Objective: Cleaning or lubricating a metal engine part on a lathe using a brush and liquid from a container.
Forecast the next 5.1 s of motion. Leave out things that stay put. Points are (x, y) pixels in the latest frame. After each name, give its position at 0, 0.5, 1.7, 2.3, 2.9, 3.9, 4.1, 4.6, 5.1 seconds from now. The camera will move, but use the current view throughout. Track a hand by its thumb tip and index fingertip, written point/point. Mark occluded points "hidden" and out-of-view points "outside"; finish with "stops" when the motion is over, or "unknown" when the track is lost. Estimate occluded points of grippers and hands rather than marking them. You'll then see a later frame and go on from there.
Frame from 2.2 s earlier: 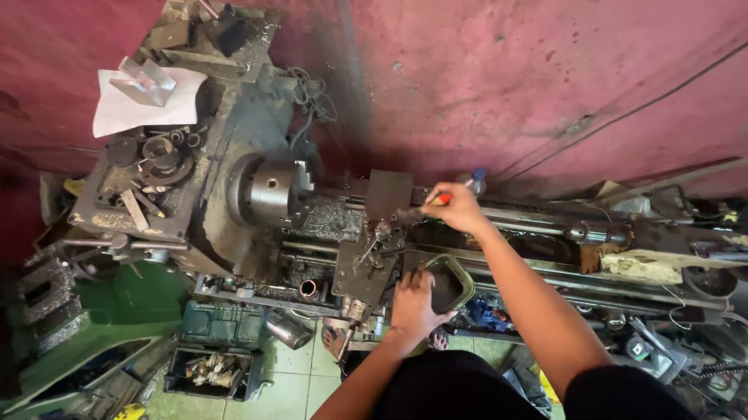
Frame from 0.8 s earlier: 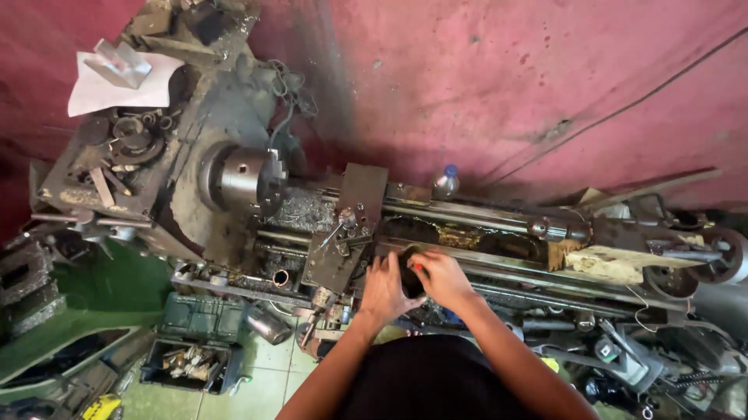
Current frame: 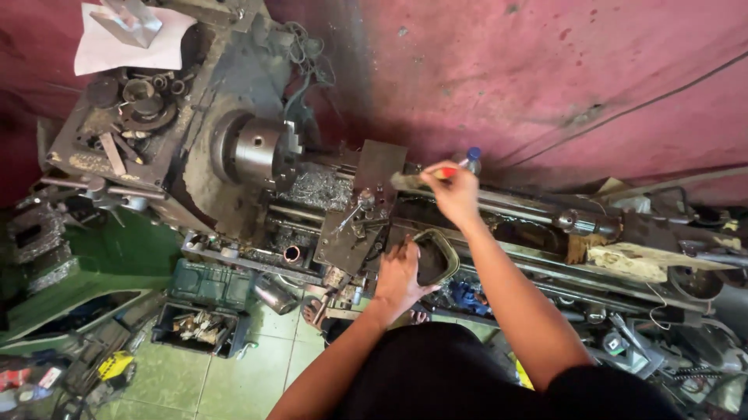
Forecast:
paintbrush with red-tipped handle: (423, 178) (396, 176) (401, 163) (384, 155) (375, 161) (344, 187) (360, 145) (373, 139) (402, 137)
right hand: (422, 176)/(424, 172) (396, 184)/(393, 181) (401, 165)/(398, 161) (386, 152)/(383, 149) (373, 163)/(371, 160) (340, 187)/(339, 181) (354, 145)/(354, 141) (371, 135)/(376, 138) (401, 135)/(400, 131)

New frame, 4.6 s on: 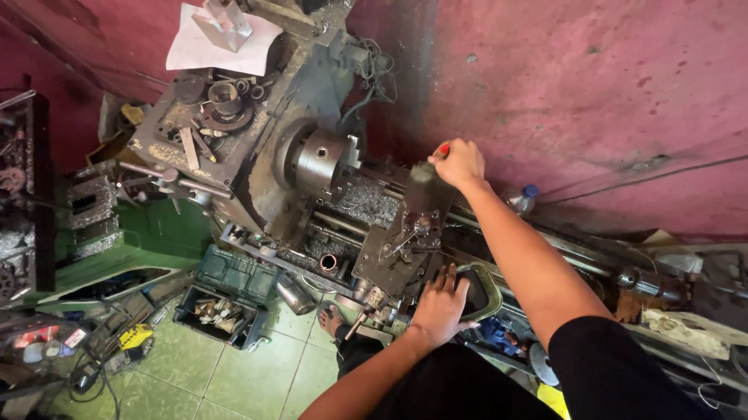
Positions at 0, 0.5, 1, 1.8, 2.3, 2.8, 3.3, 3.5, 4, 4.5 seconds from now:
paintbrush with red-tipped handle: (432, 162) (459, 164) (532, 238) (518, 296) (498, 303) (493, 310) (475, 236) (466, 216) (468, 215) (465, 204)
square greenish container of dark liquid: (476, 293) (474, 292) (475, 293) (485, 300) (477, 305) (463, 328) (447, 329) (443, 333) (438, 333) (435, 330)
left hand: (473, 328)/(462, 288) (470, 324)/(460, 287) (469, 328)/(459, 280) (485, 334)/(465, 274) (480, 341)/(461, 287) (465, 363)/(441, 300) (457, 364)/(422, 306) (453, 365)/(418, 312) (446, 369)/(409, 311) (444, 368)/(409, 307)
right hand: (431, 158)/(434, 162) (459, 161)/(458, 158) (542, 236)/(544, 232) (512, 297)/(512, 292) (497, 304)/(493, 304) (489, 314)/(487, 309) (472, 231)/(475, 227) (467, 210)/(465, 210) (460, 215)/(458, 212) (457, 205)/(455, 205)

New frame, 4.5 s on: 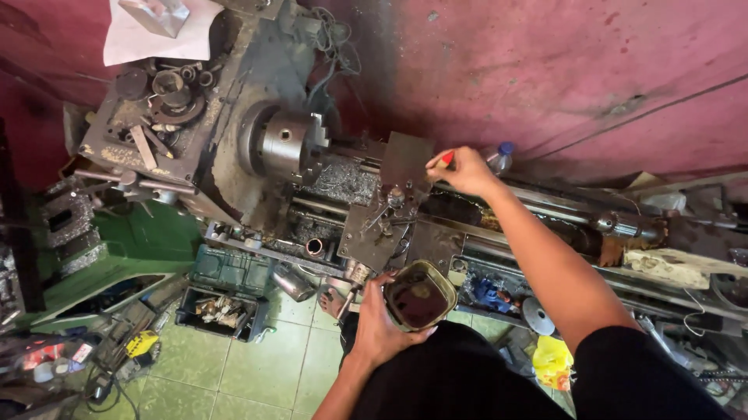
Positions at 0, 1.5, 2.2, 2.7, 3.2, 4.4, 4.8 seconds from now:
paintbrush with red-tipped handle: (437, 169) (448, 121) (402, 152) (413, 162) (490, 186) (453, 168) (416, 143)
square greenish container of dark liquid: (418, 297) (413, 297) (411, 294) (408, 292) (427, 278) (424, 281) (415, 286)
left hand: (430, 333)/(390, 279) (428, 332)/(386, 277) (425, 328)/(384, 275) (423, 324)/(380, 272) (439, 316)/(403, 264) (436, 318)/(399, 270) (430, 316)/(386, 267)
right hand: (429, 171)/(427, 171) (449, 114)/(446, 116) (403, 146)/(414, 159) (405, 164)/(408, 169) (493, 185)/(494, 182) (447, 165)/(452, 161) (417, 142)/(416, 142)

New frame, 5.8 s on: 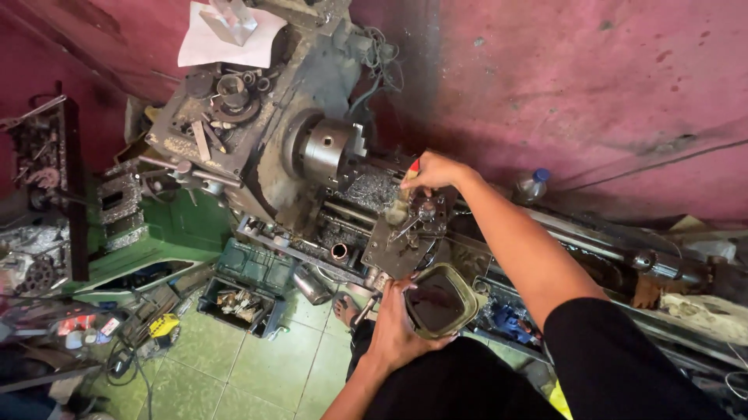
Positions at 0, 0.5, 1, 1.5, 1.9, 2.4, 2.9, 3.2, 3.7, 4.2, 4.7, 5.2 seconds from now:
paintbrush with red-tipped handle: (404, 192) (426, 167) (455, 157) (444, 170) (448, 173) (465, 183) (469, 200) (473, 211) (478, 215) (477, 182) (480, 160) (495, 155)
square greenish container of dark liquid: (439, 302) (437, 299) (446, 296) (450, 295) (447, 293) (447, 297) (451, 298) (454, 298) (457, 298) (453, 299) (450, 297) (446, 298)
left hand: (452, 338)/(416, 280) (449, 334)/(413, 279) (455, 332)/(421, 280) (458, 332)/(424, 276) (455, 331)/(421, 273) (457, 334)/(423, 281) (463, 332)/(426, 278) (464, 333)/(431, 281) (468, 334)/(434, 276) (463, 336)/(426, 278) (461, 333)/(422, 275) (457, 334)/(419, 277)
right hand: (401, 188)/(406, 190) (424, 166)/(425, 167) (451, 150)/(456, 155) (438, 168)/(440, 169) (443, 172)/(444, 172) (461, 181)/(464, 183) (465, 196)/(464, 197) (473, 200)/(476, 203) (477, 209)/(477, 212) (481, 174)/(479, 177) (482, 154)/(481, 155) (504, 155)/(495, 150)

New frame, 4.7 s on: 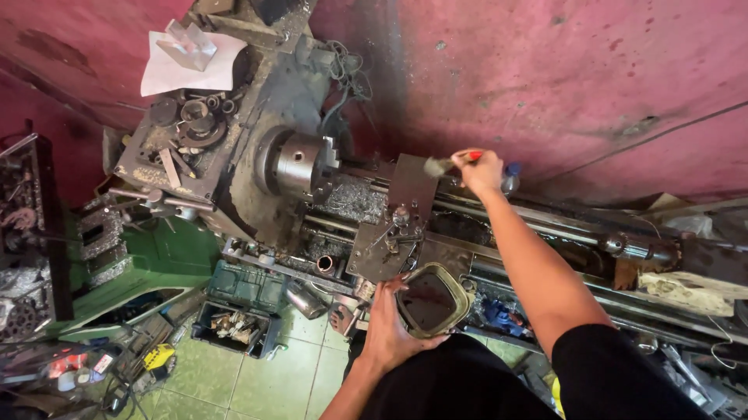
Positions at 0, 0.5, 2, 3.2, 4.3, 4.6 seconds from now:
paintbrush with red-tipped handle: (453, 162) (468, 156) (413, 159) (461, 194) (454, 212) (487, 219)
square greenish container of dark liquid: (431, 301) (427, 302) (415, 307) (435, 302) (452, 304) (453, 302)
left hand: (445, 336)/(403, 282) (441, 337)/(400, 284) (423, 344)/(392, 288) (445, 338)/(415, 283) (460, 342)/(432, 279) (461, 341)/(429, 283)
right hand: (455, 156)/(455, 157) (477, 155)/(467, 152) (413, 154)/(413, 157) (461, 188)/(460, 192) (467, 223)/(453, 208) (495, 230)/(487, 216)

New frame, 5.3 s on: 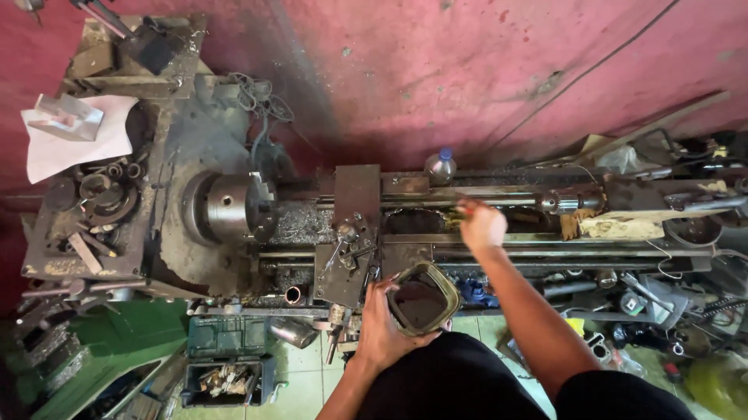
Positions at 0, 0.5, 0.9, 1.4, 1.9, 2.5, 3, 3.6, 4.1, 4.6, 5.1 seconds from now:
paintbrush with red-tipped handle: (460, 211) (489, 193) (460, 198) (429, 209) (432, 213) (470, 206) (446, 210) (464, 188) (457, 186) (453, 181) (448, 176)
square greenish container of dark liquid: (422, 299) (428, 298) (435, 301) (436, 306) (422, 311) (418, 307) (425, 306) (439, 307) (430, 304) (438, 305) (441, 304)
left hand: (434, 333)/(395, 285) (444, 333)/(402, 283) (449, 335)/(409, 285) (449, 342)/(409, 288) (439, 347)/(397, 298) (433, 340)/(391, 291) (440, 341)/(397, 292) (451, 343)/(412, 294) (445, 337)/(404, 290) (452, 342)/(413, 291) (454, 339)/(416, 287)
right hand: (469, 217)/(459, 207) (490, 185)/(488, 183) (460, 196)/(458, 193) (429, 210)/(427, 210) (434, 216)/(423, 208) (471, 210)/(466, 201) (447, 212)/(440, 206) (466, 186)/(463, 185) (457, 186)/(454, 186) (511, 167)/(510, 164) (453, 189)/(455, 189)

